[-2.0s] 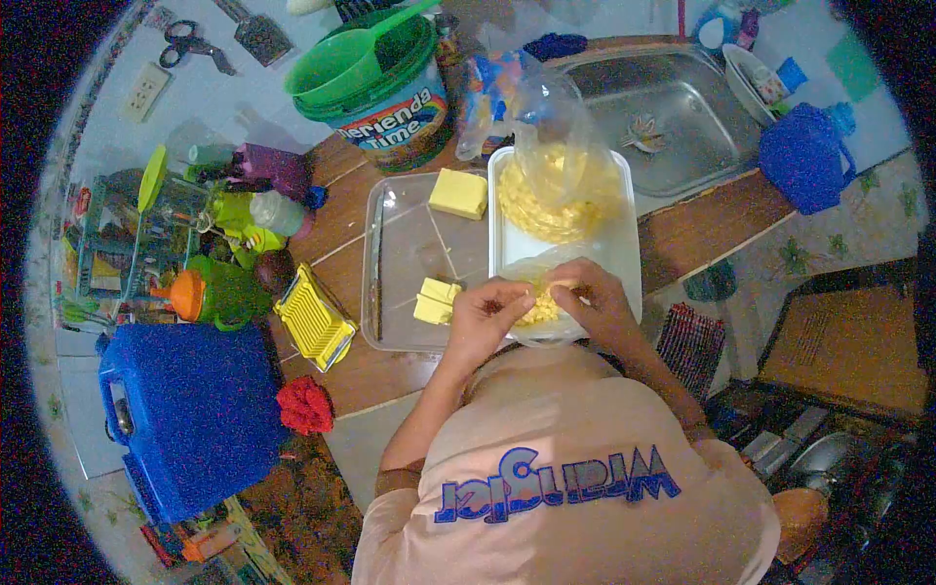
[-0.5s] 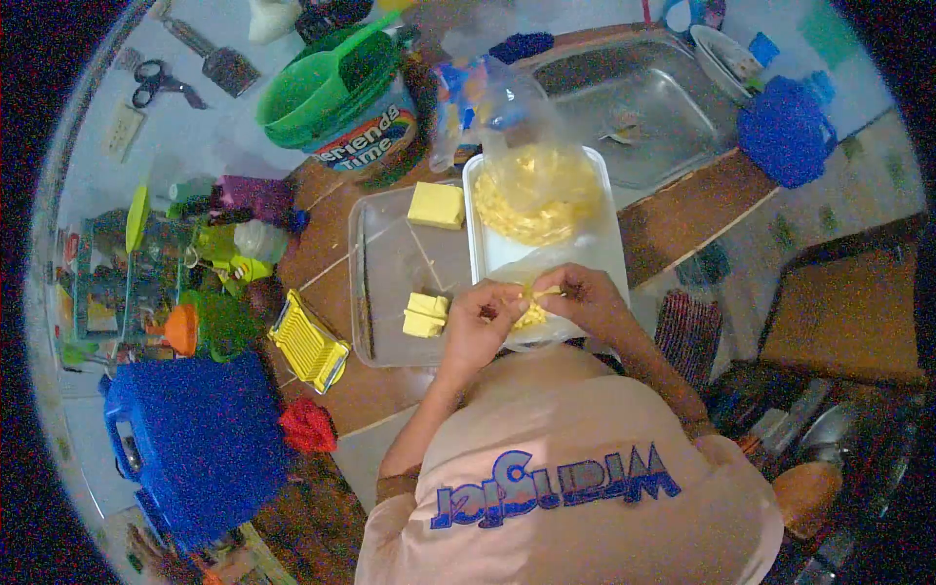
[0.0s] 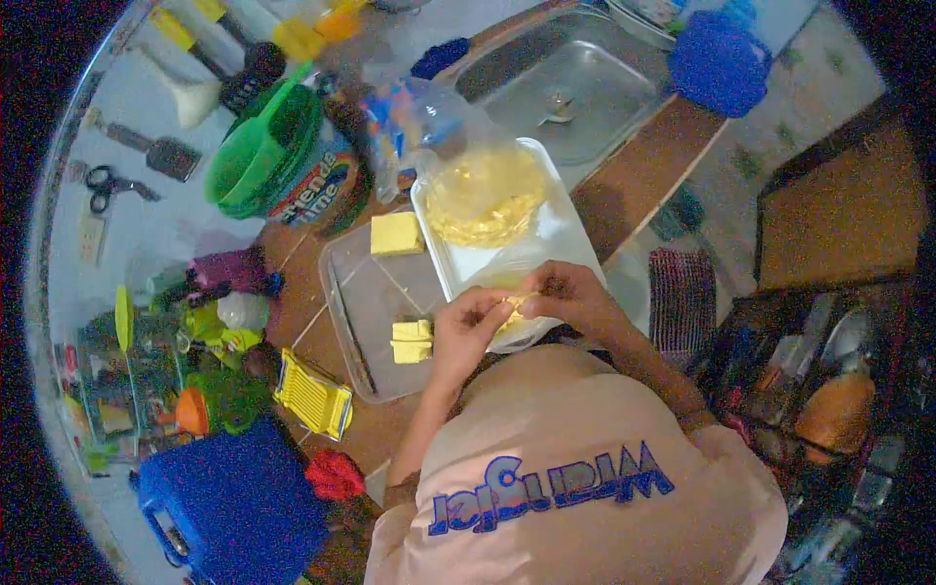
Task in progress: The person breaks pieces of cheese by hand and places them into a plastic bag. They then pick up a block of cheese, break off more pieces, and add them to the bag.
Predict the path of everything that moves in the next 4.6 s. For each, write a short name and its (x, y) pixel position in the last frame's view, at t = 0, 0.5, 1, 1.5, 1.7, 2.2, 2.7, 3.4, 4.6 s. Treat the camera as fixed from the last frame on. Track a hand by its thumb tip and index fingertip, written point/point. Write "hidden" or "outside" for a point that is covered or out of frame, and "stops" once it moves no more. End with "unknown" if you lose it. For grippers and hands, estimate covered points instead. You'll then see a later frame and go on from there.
small yellow cheese slice: (516, 301) (510, 306) (509, 300) (503, 305) (502, 301) (491, 300) (480, 299) (477, 301) (492, 297)
left hand: (509, 310)/(506, 303) (500, 314)/(496, 308) (498, 315)/(493, 308) (493, 312)/(490, 306) (488, 310)/(485, 304) (485, 310)/(483, 305) (474, 309)/(470, 304) (472, 310)/(470, 303) (480, 305)/(479, 300)
right hand: (527, 307)/(528, 293) (527, 310)/(522, 300) (524, 306)/(522, 296) (513, 313)/(512, 301) (512, 310)/(512, 299) (499, 307)/(505, 297) (495, 306)/(492, 298) (488, 300)/(483, 291) (501, 296)/(499, 291)

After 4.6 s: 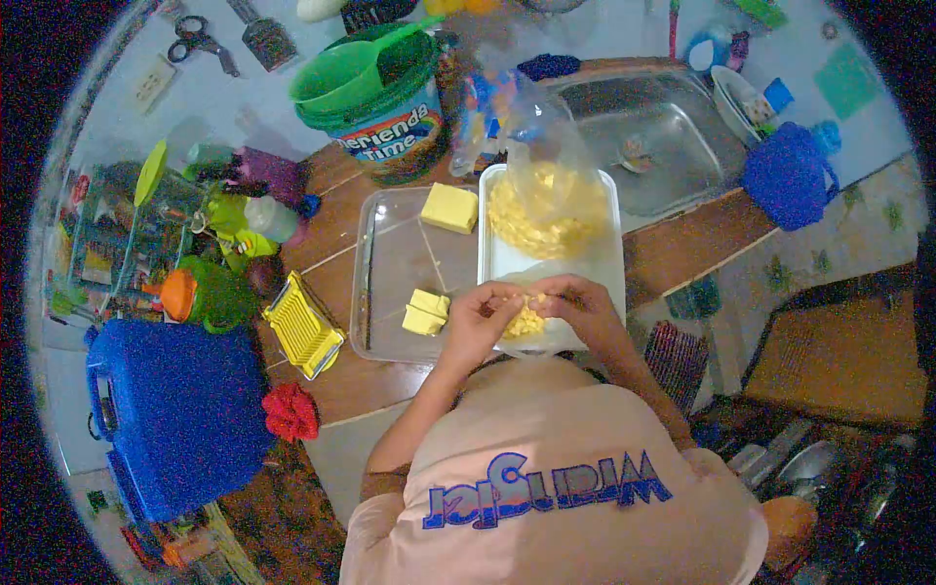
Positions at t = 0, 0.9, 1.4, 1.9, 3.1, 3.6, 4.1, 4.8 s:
small yellow cheese slice: hidden hidden hidden hidden (426, 311) (426, 308) (496, 312) (540, 313)
left hand: (518, 302)/(518, 298) (498, 299)/(501, 296) (508, 312)/(508, 306) (495, 316)/(503, 306) (365, 295)/(376, 293) (384, 303)/(393, 306) (482, 318)/(485, 306) (526, 316)/(527, 310)
right hand: (542, 302)/(541, 297) (548, 308)/(542, 294) (554, 320)/(553, 308) (533, 333)/(535, 320) (430, 321)/(422, 304) (441, 314)/(437, 295) (499, 320)/(507, 285) (554, 323)/(561, 286)

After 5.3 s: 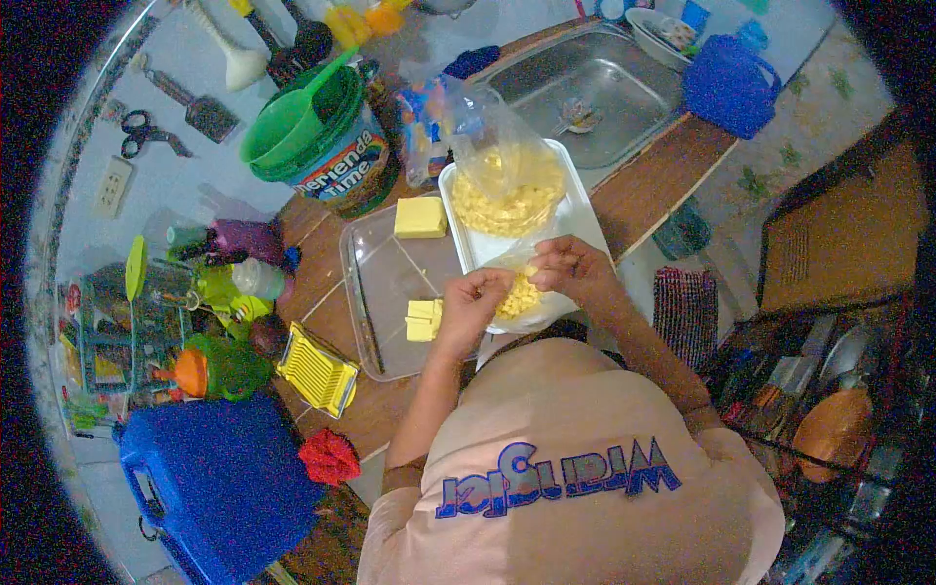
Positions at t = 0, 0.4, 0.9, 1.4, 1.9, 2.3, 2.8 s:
left hand: (509, 281)/(513, 279) (514, 277)/(514, 274) (506, 275)/(510, 274) (493, 289)/(498, 284) (486, 290)/(492, 287) (378, 295)/(388, 287) (352, 322)/(361, 319)
right hand: (538, 280)/(539, 254) (531, 282)/(530, 272) (533, 274)/(528, 258) (528, 275)/(525, 268) (512, 275)/(510, 271) (462, 320)/(451, 301) (418, 329)/(406, 318)

